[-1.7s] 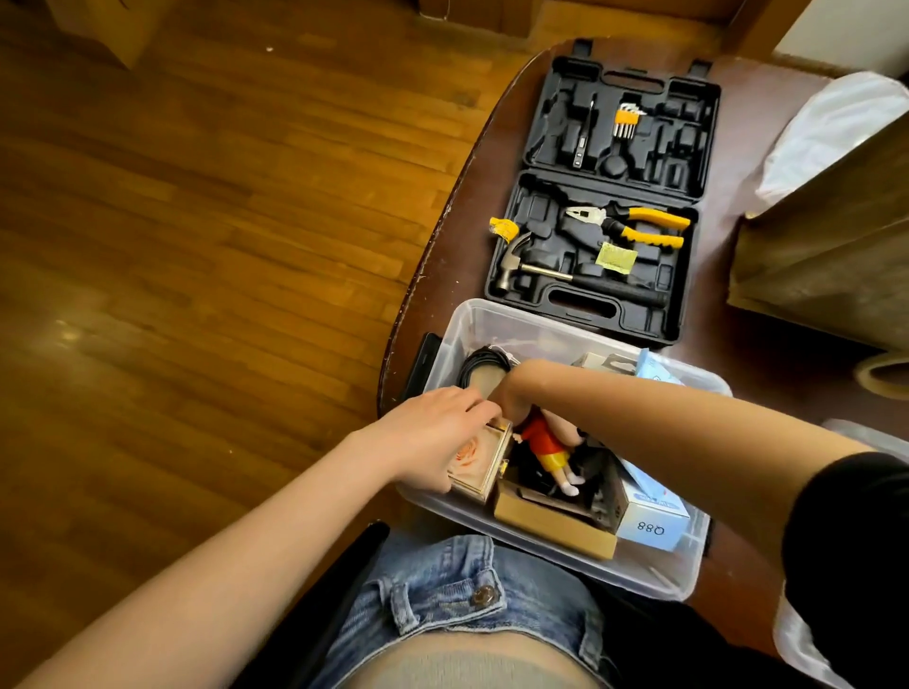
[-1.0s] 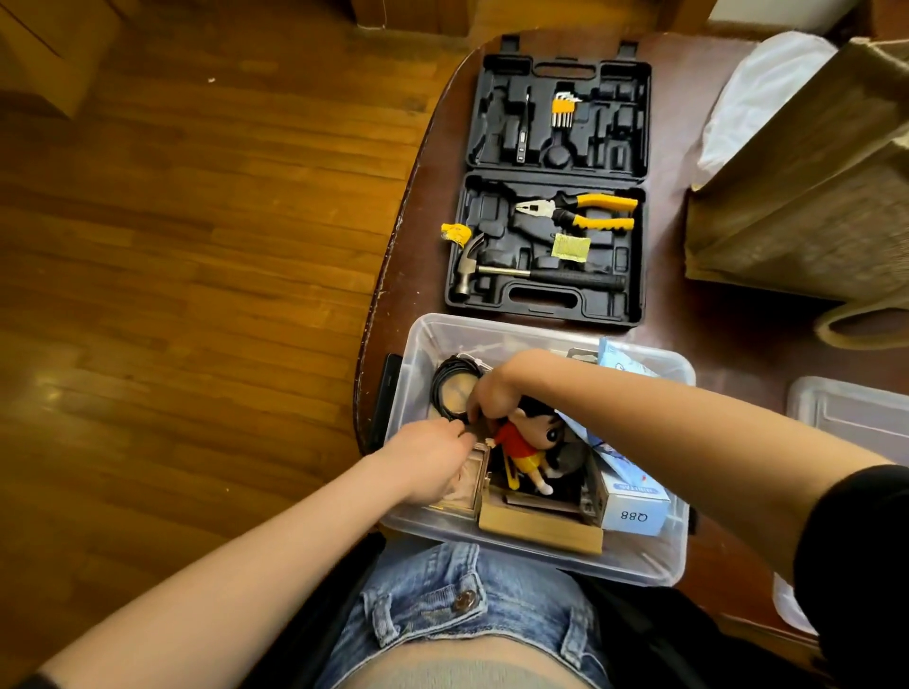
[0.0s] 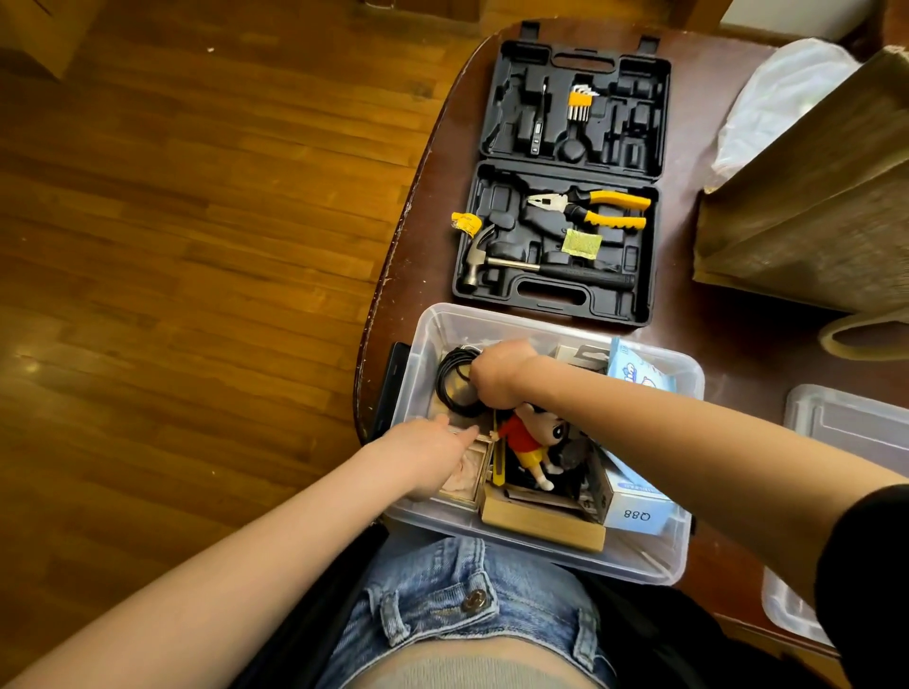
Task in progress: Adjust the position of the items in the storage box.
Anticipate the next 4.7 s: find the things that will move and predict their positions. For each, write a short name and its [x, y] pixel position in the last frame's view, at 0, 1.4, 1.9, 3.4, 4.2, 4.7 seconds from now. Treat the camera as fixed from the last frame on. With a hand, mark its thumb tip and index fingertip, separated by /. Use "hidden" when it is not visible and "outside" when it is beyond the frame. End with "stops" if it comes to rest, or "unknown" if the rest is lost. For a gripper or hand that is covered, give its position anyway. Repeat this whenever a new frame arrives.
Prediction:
clear box with a rose: [462, 470] [455, 497] [455, 497] [455, 497] [455, 497] hidden
panda puzzle cube: hidden [601, 412] [618, 426] [466, 460] [453, 440] [449, 482]
blue wet wipes pack: [639, 371] [650, 384] [671, 398] [629, 466] stops
blue wet wipes pack: [625, 470] [630, 472] [633, 478] [649, 485] stops
left hand: [427, 461]/[483, 414] [560, 399]/[571, 415] [629, 421]/[601, 433] [460, 412]/[475, 391] [468, 421]/[488, 380] [469, 440]/[490, 424]
right hand: [482, 386]/[483, 385] [633, 391]/[643, 373] [648, 398]/[646, 396] [486, 430]/[470, 411] [502, 417]/[489, 404] [520, 437]/[510, 450]

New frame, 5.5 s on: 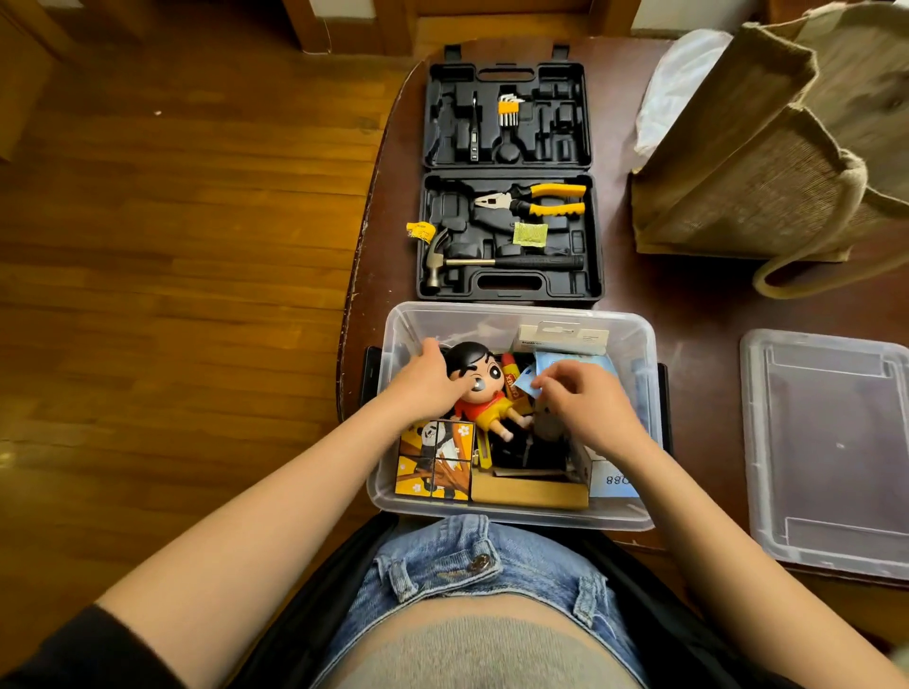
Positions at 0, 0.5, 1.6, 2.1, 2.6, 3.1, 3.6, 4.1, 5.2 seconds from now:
cartoon boy doll: [481, 389] [489, 355] [400, 334] [427, 342] [445, 354] [467, 359] [551, 384] hidden [579, 369]
blue wet wipes pack: [571, 368] [571, 368] [571, 368] [571, 368] [565, 388] [558, 365] [640, 317] [540, 355] [429, 376]
blue wet wipes pack: [620, 437] [620, 437] hidden hidden [574, 412] [554, 375] [664, 280] [505, 384] [385, 336]
coiled black cable: hidden hidden [448, 369] [498, 396] [483, 396] stops
left hand: [471, 377]/[435, 346] [506, 358]/[464, 310] [399, 333]/[370, 297] [435, 338]/[396, 292] [457, 373]/[447, 311] [478, 373]/[462, 311] [541, 352]/[522, 359] [480, 356]/[498, 349] [384, 335]/[415, 319]
right hand: [543, 377]/[530, 386] [559, 365]/[545, 372] [446, 391]/[446, 375] [542, 395]/[545, 410] [570, 388]/[588, 401] [578, 375]/[569, 364] [625, 327]/[620, 299] [541, 356]/[531, 365] [441, 388]/[441, 388]

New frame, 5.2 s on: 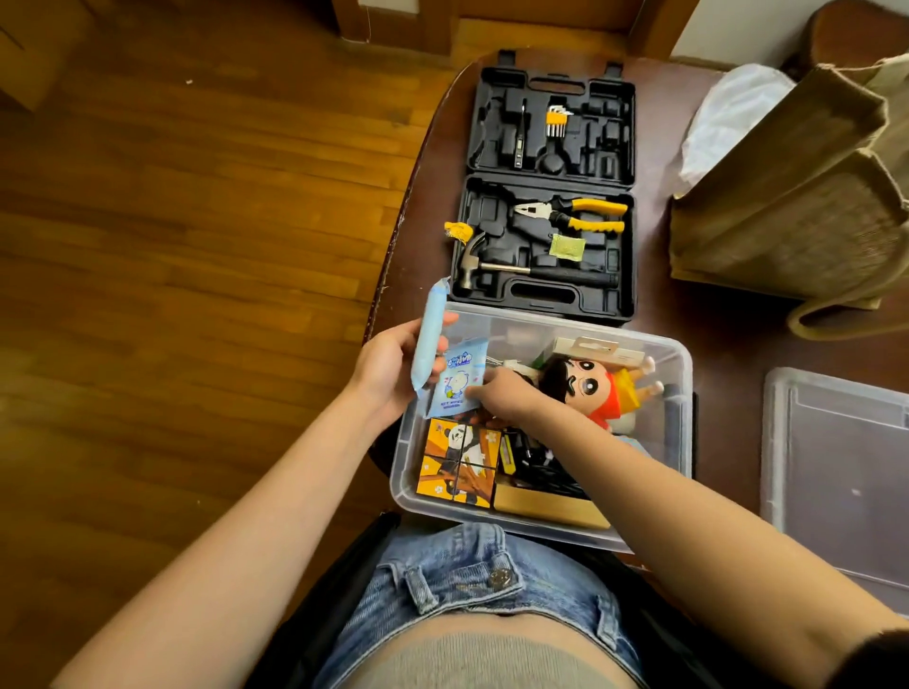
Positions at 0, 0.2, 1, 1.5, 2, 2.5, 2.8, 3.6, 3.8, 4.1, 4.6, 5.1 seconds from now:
cartoon boy doll: [595, 388] [595, 388] [595, 388] [595, 388] [595, 388] [595, 388] [595, 388] [595, 388] [595, 388] [595, 393] [593, 395] [582, 348]
blue wet wipes pack: [429, 334] [437, 336] [434, 329] [437, 329] [481, 347] [530, 360] [517, 374] [501, 354] [506, 347] [503, 407] stops
white cylindrical gadget with strap: [517, 371] [517, 371] hidden hidden [508, 372] [529, 377] [536, 377] [535, 377] [541, 376] [549, 387] [548, 396] hidden
left hand: [425, 332]/[458, 320] [435, 335]/[467, 326] [437, 339]/[472, 334] [438, 338]/[471, 336] [469, 323]/[500, 353] [500, 350]/[525, 367] [469, 374]/[467, 333] [479, 402]/[500, 373] [495, 384]/[506, 360] [537, 364]/[546, 356] [556, 369]/[554, 360] [569, 309]/[560, 336]
right hand: [469, 391]/[467, 391] [464, 402]/[465, 398] [506, 374]/[504, 360] [525, 358]/[520, 358] [523, 395]/[530, 390] [528, 387]/[547, 400] [528, 382]/[554, 403] [530, 388]/[531, 395] [574, 387]/[567, 392] [627, 394]/[637, 382] [674, 418]/[652, 400] [650, 371]/[636, 379]

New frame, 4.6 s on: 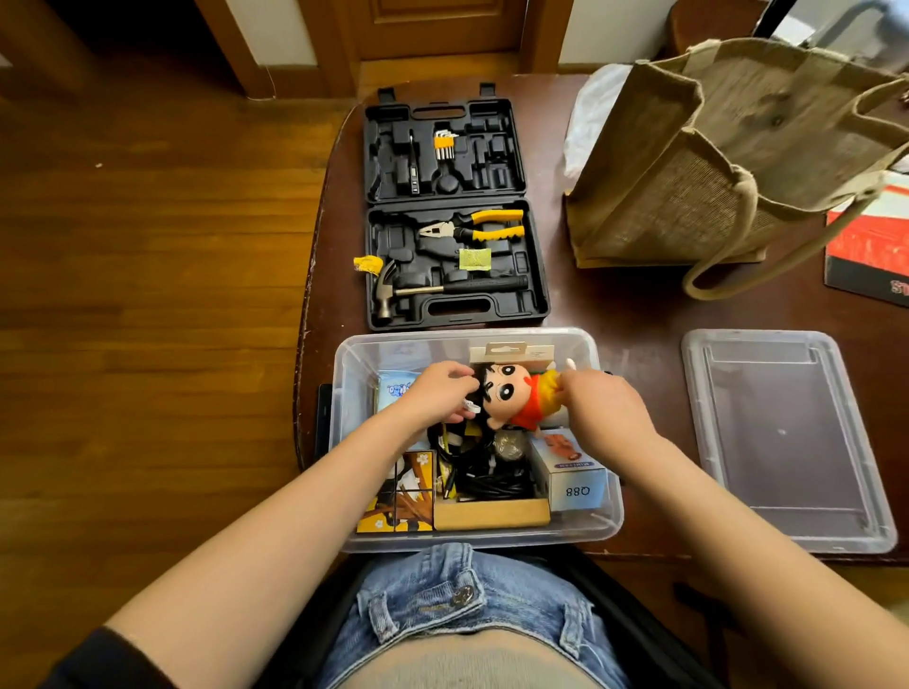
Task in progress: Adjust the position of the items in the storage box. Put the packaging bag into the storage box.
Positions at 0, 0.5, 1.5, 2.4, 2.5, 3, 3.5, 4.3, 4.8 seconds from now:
cartoon boy doll: [520, 395] [486, 355] [413, 394] [401, 388] [405, 387] [390, 393] stops
blue Q88 carton: [568, 469] [568, 469] [568, 469] [568, 469] [568, 469] [568, 469] [568, 491] [555, 411] [559, 397]
left hand: [473, 378]/[475, 370] [454, 321]/[465, 347] [397, 412]/[430, 357] [399, 379]/[402, 352] [410, 375]/[418, 355] [441, 434]/[450, 434] [446, 424]/[456, 419] [456, 408]/[478, 379] [474, 400]/[479, 375]
right hand: [588, 401]/[568, 389] [535, 365]/[526, 375] [427, 360]/[413, 369] [462, 370]/[444, 382] [496, 368]/[480, 377] [531, 417]/[521, 410] [561, 499]/[524, 444] [558, 415]/[552, 366] [565, 410]/[569, 357]

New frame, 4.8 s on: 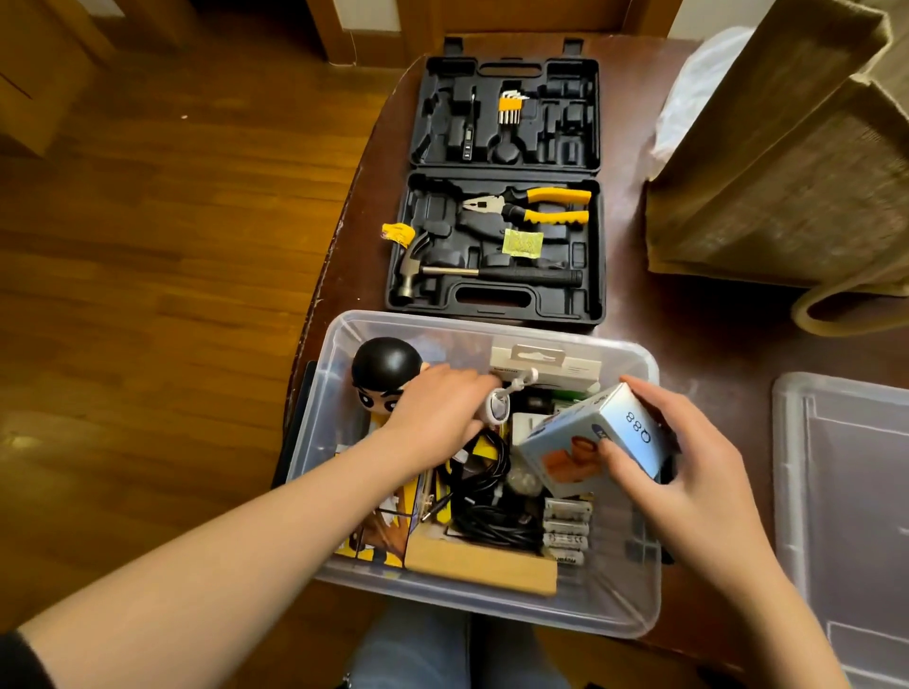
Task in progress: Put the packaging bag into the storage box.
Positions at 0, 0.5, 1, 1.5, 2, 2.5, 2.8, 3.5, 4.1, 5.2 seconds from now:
white cylindrical gadget with strap: [494, 406] [476, 425] [526, 504] [534, 514] stops
blue Q88 carton: [594, 440] [604, 424] [621, 404] [627, 403] [624, 398] [614, 400] [614, 402] [576, 410] [530, 402] [524, 408]
small beige handheld fan: [528, 430] [528, 430] [528, 430] [556, 451] [551, 437] [477, 503] [485, 506] stops
black ball-shaped object: [537, 402] [537, 402] [537, 402] [537, 402] [537, 402] [537, 402] [528, 401] [518, 442] [522, 462] hidden
left hand: [489, 412]/[501, 382] [490, 412]/[480, 395] [528, 476]/[546, 474] [548, 459]/[547, 409] [532, 452]/[533, 397] [490, 457]/[465, 465] [545, 435]/[538, 395] [540, 462]/[522, 452] [538, 480]/[539, 447] [477, 446]/[492, 413]
right hand: [601, 453]/[618, 382] [615, 422]/[635, 363] [633, 407]/[659, 348] [641, 423]/[672, 353] [632, 420]/[664, 350] [618, 421]/[643, 352] [617, 426]/[644, 358] [590, 413]/[607, 362] [539, 434]/[532, 380] [594, 454]/[592, 472]

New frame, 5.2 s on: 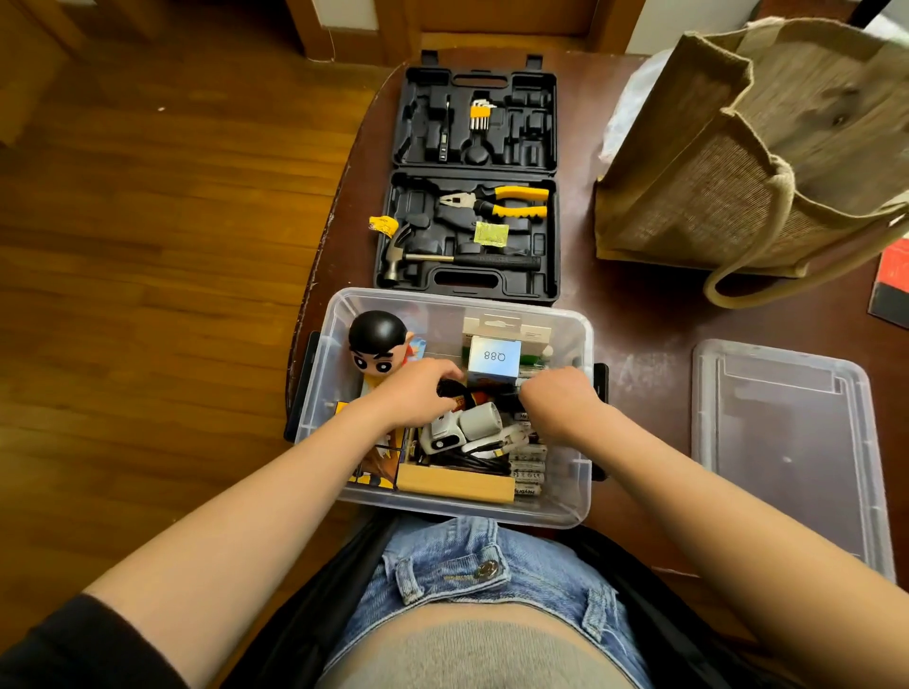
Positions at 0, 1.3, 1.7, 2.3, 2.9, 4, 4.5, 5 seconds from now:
coiled black cable: [440, 389] [440, 389] [440, 389] [445, 403] [448, 396] [449, 405] [449, 405] hidden
white cylindrical gadget with strap: [500, 442] [500, 442] [500, 442] [500, 442] [500, 442] [492, 442] [504, 417] [520, 379]
small beige handheld fan: [462, 428] [442, 328] [452, 321] [438, 337] [437, 338] [443, 340] stops
left hand: [453, 398]/[465, 373] [454, 364]/[458, 329] [449, 352]/[447, 316] [445, 388]/[446, 383] [446, 383]/[446, 366] [442, 341]/[438, 347] [428, 398]/[446, 363] [481, 411]/[470, 442]
right hand: [545, 400]/[543, 413] [442, 327]/[438, 300] [447, 329]/[447, 302] [448, 342]/[431, 313] [446, 340]/[437, 321] [515, 430]/[519, 427] [511, 417]/[532, 411] [537, 388]/[541, 387]

